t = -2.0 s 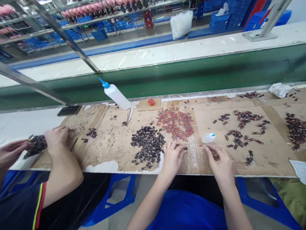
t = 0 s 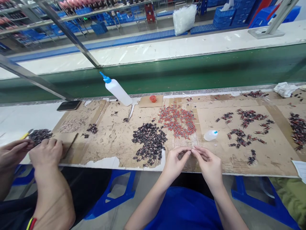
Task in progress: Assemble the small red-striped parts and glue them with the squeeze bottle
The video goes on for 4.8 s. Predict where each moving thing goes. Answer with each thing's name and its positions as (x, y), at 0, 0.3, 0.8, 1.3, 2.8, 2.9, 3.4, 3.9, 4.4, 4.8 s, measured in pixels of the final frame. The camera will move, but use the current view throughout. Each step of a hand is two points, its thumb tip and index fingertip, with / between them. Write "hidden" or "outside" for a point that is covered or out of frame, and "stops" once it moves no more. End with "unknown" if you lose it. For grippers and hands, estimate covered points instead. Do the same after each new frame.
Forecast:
small clear squeeze bottle with blue tip: (210, 135) (210, 135) (210, 135) (210, 135) (212, 145) (214, 145) (209, 149) (205, 151) stops
small black plastic part: (190, 150) (190, 150) (194, 153) (237, 144) hidden hidden hidden hidden hidden hidden
left hand: (190, 152)/(193, 151) (189, 152)/(192, 152) (193, 154)/(194, 155) (170, 148)/(174, 145) (182, 148)/(188, 146) (183, 149)/(188, 148) (184, 154)/(186, 153) stops
right hand: (193, 150)/(192, 148) (194, 153)/(192, 149) (194, 154)/(196, 148) (233, 144)/(238, 137) (212, 141)/(213, 147) (213, 141)/(213, 146) (209, 145)/(207, 149) (203, 146)/(204, 152) stops

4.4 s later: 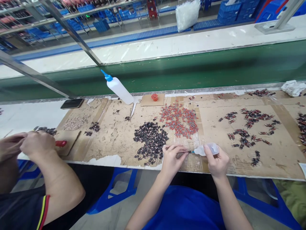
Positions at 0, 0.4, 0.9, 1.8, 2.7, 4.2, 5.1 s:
small clear squeeze bottle with blue tip: (207, 150) (207, 150) (214, 148) (213, 140) stops
small black plastic part: (189, 152) (190, 152) (189, 152) (187, 150) (187, 149) (190, 153) (237, 146)
left hand: (186, 153)/(187, 152) (187, 153)/(187, 152) (186, 153)/(187, 152) (177, 136)/(180, 138) (187, 151)/(190, 147) (189, 155)/(191, 154) (172, 142)/(175, 138)
right hand: (205, 145)/(206, 153) (204, 146)/(205, 152) (214, 144)/(213, 147) (217, 156)/(232, 145) (200, 152)/(196, 151) (194, 156)/(193, 156) (237, 150)/(240, 142)

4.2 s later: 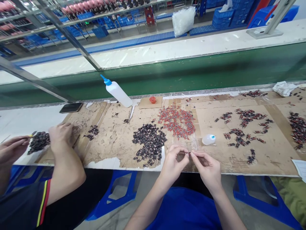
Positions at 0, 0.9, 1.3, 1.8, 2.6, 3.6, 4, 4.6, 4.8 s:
small clear squeeze bottle with blue tip: (208, 139) (208, 139) (207, 139) (223, 142) (204, 146) (207, 145) (215, 136) (212, 140) (212, 140)
small black plastic part: (188, 153) (232, 145) hidden hidden hidden hidden hidden hidden hidden
left hand: (187, 155)/(189, 154) (170, 143)/(173, 139) (166, 139)/(170, 140) (183, 145)/(186, 146) (184, 148)/(187, 146) (185, 148)/(187, 147) (184, 139)/(188, 140) (195, 144)/(198, 146) (198, 149)/(200, 150)
right hand: (191, 155)/(190, 155) (232, 148)/(235, 140) (202, 143)/(206, 137) (221, 143)/(222, 140) (203, 142)/(203, 147) (206, 141)/(205, 146) (210, 141)/(223, 140) (204, 155)/(206, 150) (199, 152)/(198, 151)

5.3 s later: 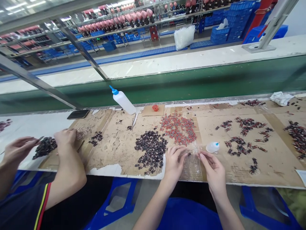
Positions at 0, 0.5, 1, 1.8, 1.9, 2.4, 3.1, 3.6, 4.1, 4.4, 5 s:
small clear squeeze bottle with blue tip: (212, 148) (212, 148) (212, 148) (212, 148) (212, 148) (212, 148) (212, 148) (212, 148) (213, 146) (216, 150) (218, 159)
small black plastic part: (189, 153) (184, 153) (182, 153) (180, 154) (182, 155) (186, 160) (189, 162) (212, 158) hidden hidden hidden
small red-striped part: hidden hidden hidden (185, 153) (187, 155) (188, 159) (191, 161) (214, 158) hidden hidden hidden
small black plastic part: hidden hidden hidden hidden hidden hidden hidden hidden hidden (168, 148) (189, 157)
left hand: (185, 153)/(187, 150) (180, 153)/(184, 153) (162, 153)/(164, 152) (177, 154)/(180, 153) (179, 155)/(183, 154) (184, 159)/(187, 158) (186, 163)/(189, 162) (191, 162)/(191, 151) (158, 153)/(163, 152) (166, 148)/(169, 149) (188, 159)/(191, 159)
right hand: (200, 155)/(199, 153) (192, 150)/(187, 143) (192, 153)/(186, 147) (186, 152)/(184, 154) (188, 154)/(187, 156) (194, 162)/(186, 163) (190, 164)/(190, 160) (215, 160)/(215, 159) (207, 150)/(211, 144) (208, 151)/(215, 149) (215, 157)/(215, 158)

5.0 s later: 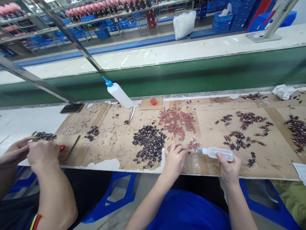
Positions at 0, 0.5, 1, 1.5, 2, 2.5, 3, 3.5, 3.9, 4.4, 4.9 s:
small clear squeeze bottle with blue tip: (218, 153) (206, 154) (207, 154) (216, 150) (220, 142) (224, 149) stops
small black plastic part: (188, 152) (189, 152) (189, 152) (189, 152) (188, 153) (188, 153) (203, 160) (188, 153) (192, 153) (193, 155) (195, 159)
left hand: (187, 153)/(191, 154) (185, 154)/(188, 148) (185, 154)/(188, 149) (185, 154)/(189, 150) (171, 157)/(176, 157) (182, 158)/(184, 159) (202, 161)/(205, 161) (184, 154)/(188, 151) (187, 153)/(191, 153) (193, 157)/(194, 156) (194, 162)/(196, 160)
right hand: (215, 151)/(214, 153) (202, 152)/(204, 157) (204, 151)/(204, 155) (214, 147)/(213, 148) (212, 143)/(226, 143) (215, 149)/(227, 144) (205, 160)/(202, 161) (198, 156)/(196, 154) (195, 155)/(193, 154) (195, 156)/(195, 156) (197, 162)/(195, 158)

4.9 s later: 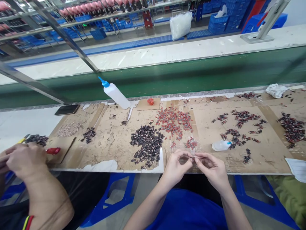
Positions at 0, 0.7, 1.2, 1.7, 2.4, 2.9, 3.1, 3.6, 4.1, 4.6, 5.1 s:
small clear squeeze bottle with blue tip: (220, 146) (220, 146) (232, 149) (220, 151) (205, 153) (205, 153) (204, 152) (212, 143) (209, 140) stops
small red-striped part: hidden hidden hidden hidden hidden hidden hidden hidden (181, 152) (190, 153) (190, 151)
left hand: (192, 160)/(193, 158) (159, 146)/(162, 148) (158, 144)/(161, 146) (186, 155)/(188, 155) (184, 154)/(186, 154) (184, 154)/(186, 154) (184, 153)/(186, 154) (179, 152)/(181, 147) (175, 152)/(177, 153) (185, 156)/(188, 152) (183, 152)/(187, 151)
right hand: (194, 160)/(193, 157) (227, 151)/(233, 142) (220, 150)/(230, 148) (219, 150)/(218, 149) (201, 150)/(203, 154) (202, 150)/(204, 155) (201, 150)/(204, 155) (208, 147)/(216, 145) (208, 149)/(227, 141) (191, 156)/(190, 155) (193, 154)/(192, 153)

